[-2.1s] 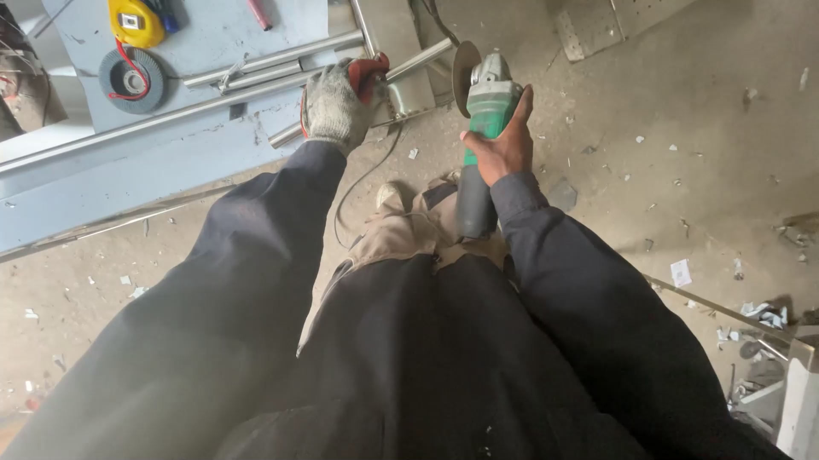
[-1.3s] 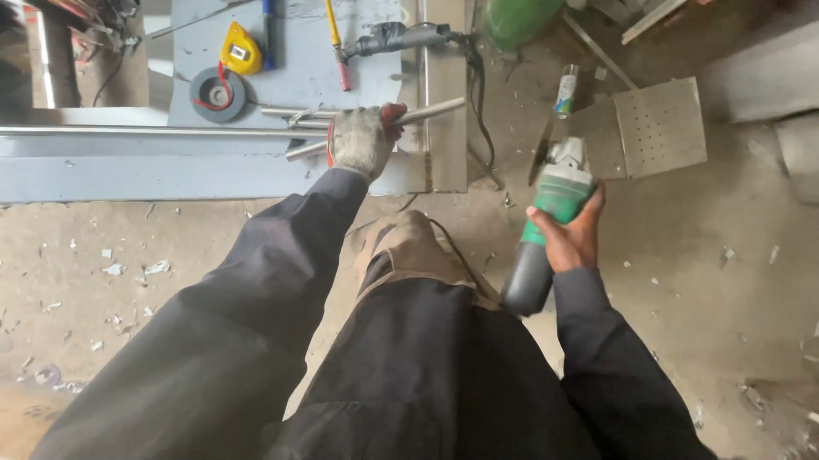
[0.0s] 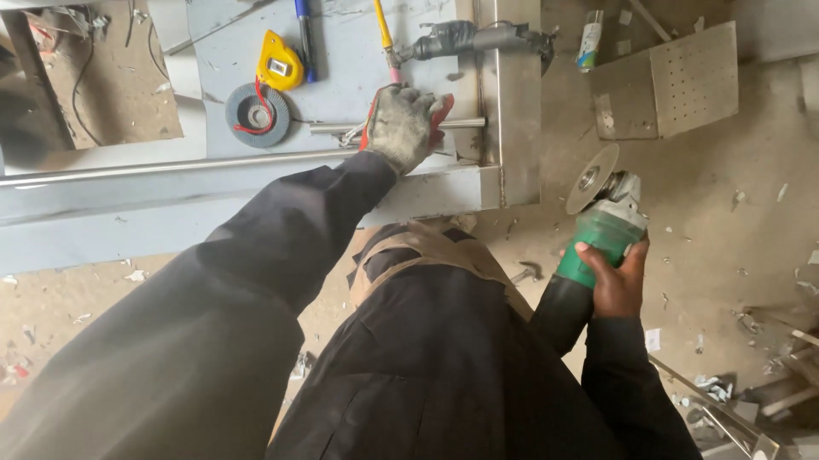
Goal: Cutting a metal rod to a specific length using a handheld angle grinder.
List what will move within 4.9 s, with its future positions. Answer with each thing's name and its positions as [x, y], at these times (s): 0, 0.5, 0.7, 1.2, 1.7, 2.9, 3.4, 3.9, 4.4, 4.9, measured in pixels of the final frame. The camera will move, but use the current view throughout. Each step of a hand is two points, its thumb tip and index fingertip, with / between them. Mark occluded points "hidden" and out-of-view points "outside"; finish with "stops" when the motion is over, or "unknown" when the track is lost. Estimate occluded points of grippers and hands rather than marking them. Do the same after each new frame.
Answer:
green angle grinder: [596, 249] [580, 259] [580, 265] [646, 256] [632, 255] [607, 246] [620, 253] [608, 241] stops
short steel rod: [397, 125] [399, 118] [425, 123] [465, 196] [473, 195] stops
left hand: [440, 130]/[439, 108] [437, 100]/[436, 106] [474, 109]/[461, 107] [522, 191]/[513, 178] [522, 191]/[528, 175] [517, 188]/[526, 181] [518, 188]/[524, 172] [517, 178]/[522, 164] [519, 179]/[526, 171] [519, 178]/[525, 173]
right hand: [580, 247]/[625, 213] [565, 257]/[603, 225] [568, 262]/[607, 228] [633, 247]/[651, 228] [628, 258]/[637, 201] [601, 253]/[611, 200] [614, 260]/[619, 214] [602, 246]/[616, 195] [597, 244]/[614, 189] [595, 241]/[611, 190]

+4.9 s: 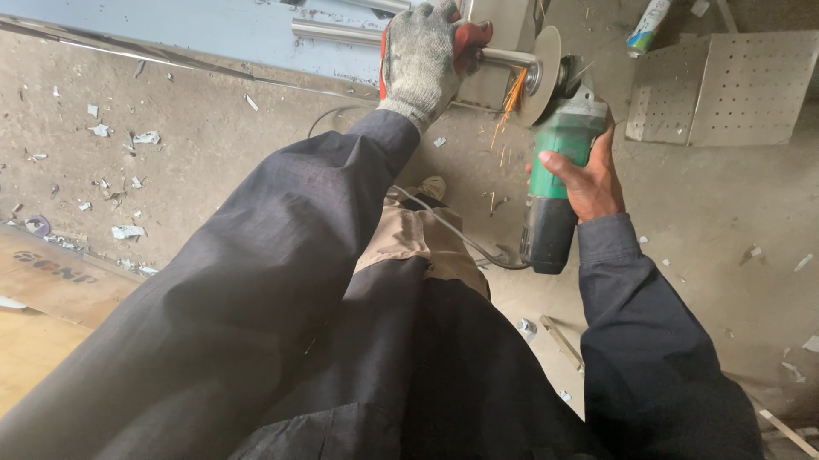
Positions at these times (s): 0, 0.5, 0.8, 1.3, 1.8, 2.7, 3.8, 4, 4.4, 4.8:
left hand: [479, 47]/[486, 39] [482, 56]/[489, 30] [460, 56]/[476, 36] [465, 46]/[478, 36] [466, 45]/[483, 35] [468, 48]/[479, 31] [468, 36]/[473, 40] [454, 45]/[471, 45] [465, 45]/[471, 41] [459, 39]/[468, 44]
right hand: [546, 154]/[589, 98] [542, 155]/[573, 109] [553, 164]/[583, 116] [554, 165]/[598, 111] [550, 160]/[601, 103] [544, 164]/[578, 115] [544, 157]/[597, 102] [542, 159]/[600, 108] [548, 162]/[577, 116] [539, 161]/[583, 112]

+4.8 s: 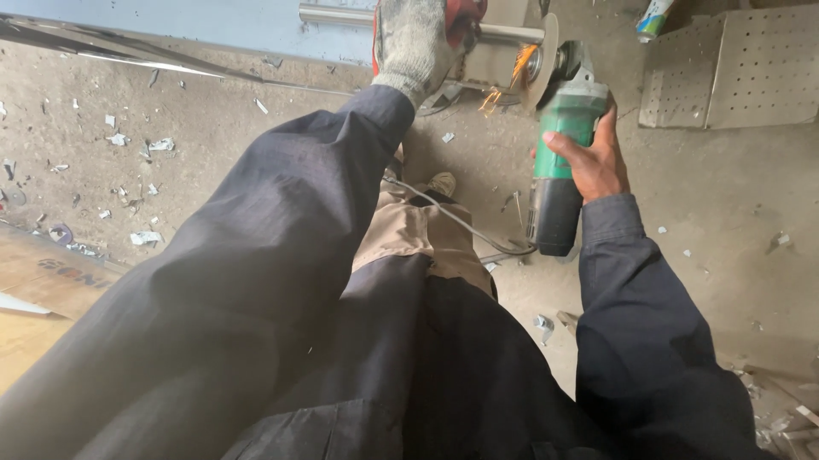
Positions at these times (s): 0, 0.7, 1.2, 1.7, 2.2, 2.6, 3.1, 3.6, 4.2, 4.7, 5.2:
left hand: [464, 14]/[473, 18] [463, 17]/[449, 10] [455, 21]/[472, 8] [456, 15]/[470, 10] [449, 25]/[476, 10] [457, 13]/[472, 11] [457, 16]/[468, 13] [465, 18]/[468, 23] [463, 19]/[466, 21] [468, 22]/[459, 21] [455, 11]/[469, 16]
right hand: [551, 132]/[596, 81] [566, 137]/[608, 86] [558, 127]/[609, 71] [555, 133]/[604, 77] [567, 135]/[604, 82] [563, 134]/[607, 78] [559, 135]/[609, 79] [558, 130]/[608, 71] [561, 139]/[598, 90] [552, 146]/[589, 94] [550, 142]/[581, 95]

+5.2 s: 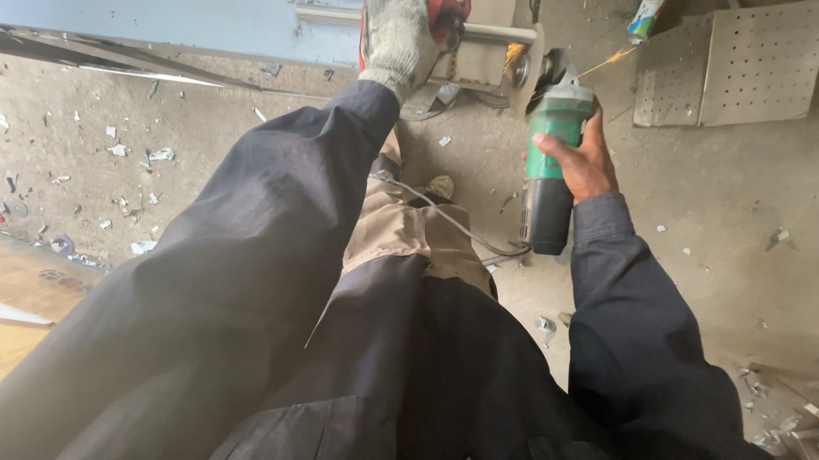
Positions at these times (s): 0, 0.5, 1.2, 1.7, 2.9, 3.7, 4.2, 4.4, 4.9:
green angle grinder: [554, 139] [566, 138] [560, 129] [560, 129] [577, 133] [562, 120] stops
left hand: [446, 12]/[460, 16] [448, 22]/[458, 10] [447, 7]/[460, 5] [448, 11]/[461, 11] [451, 13]/[457, 4] [447, 18]/[457, 4] [438, 20]/[458, 1] [426, 26]/[455, 1] [456, 38]/outside
right hand: [542, 136]/[571, 90] [553, 134]/[585, 86] [545, 125]/[585, 73] [545, 128]/[587, 74] [555, 125]/[642, 66] [539, 112]/[631, 64] stops

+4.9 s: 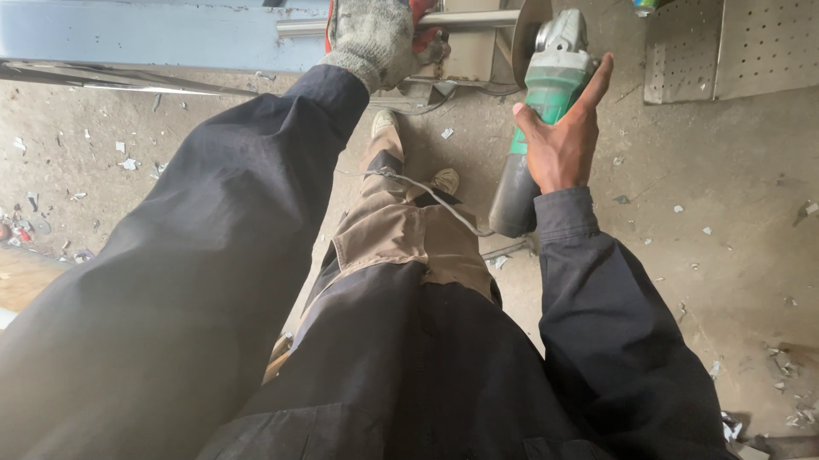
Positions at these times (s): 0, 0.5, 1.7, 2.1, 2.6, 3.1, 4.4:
green angle grinder: [544, 115] [542, 132] [574, 125] [578, 138] [586, 132] [564, 121] [570, 132]
short steel rod: [398, 23] [403, 23] [385, 53] [392, 34] [399, 26] stops
left hand: [435, 38]/outside [445, 53]/[445, 25] [382, 43]/[341, 18] [428, 20]/outside [438, 37]/[424, 2] [437, 40]/[425, 11] [443, 28]/[449, 7]
right hand: [524, 107]/[613, 59] [523, 124]/[606, 96] [555, 113]/[642, 81] [566, 124]/[623, 79] [575, 121]/[597, 65] [547, 115]/[580, 55] [556, 124]/[584, 71]

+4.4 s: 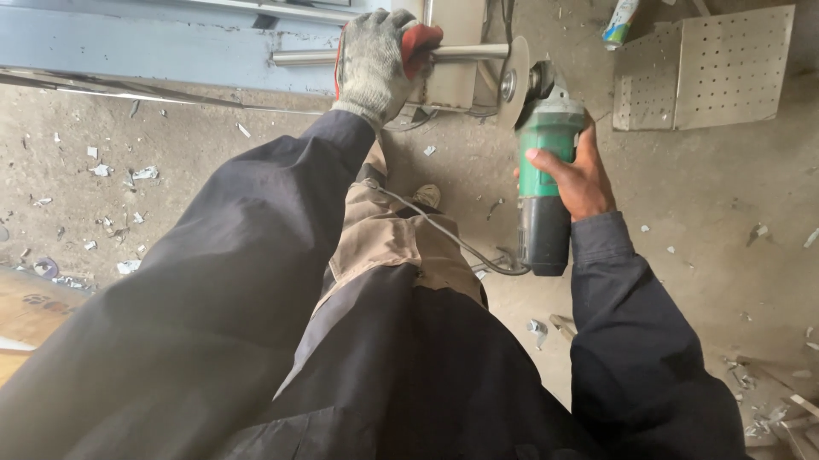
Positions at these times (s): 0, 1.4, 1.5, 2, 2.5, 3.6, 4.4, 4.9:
left hand: [429, 56]/[435, 37] [440, 61]/[444, 19] [434, 58]/[439, 34] [431, 47]/[438, 42] [431, 49]/[437, 45] [429, 40]/[437, 28] [429, 47]/[436, 41] [430, 42]/[437, 34]

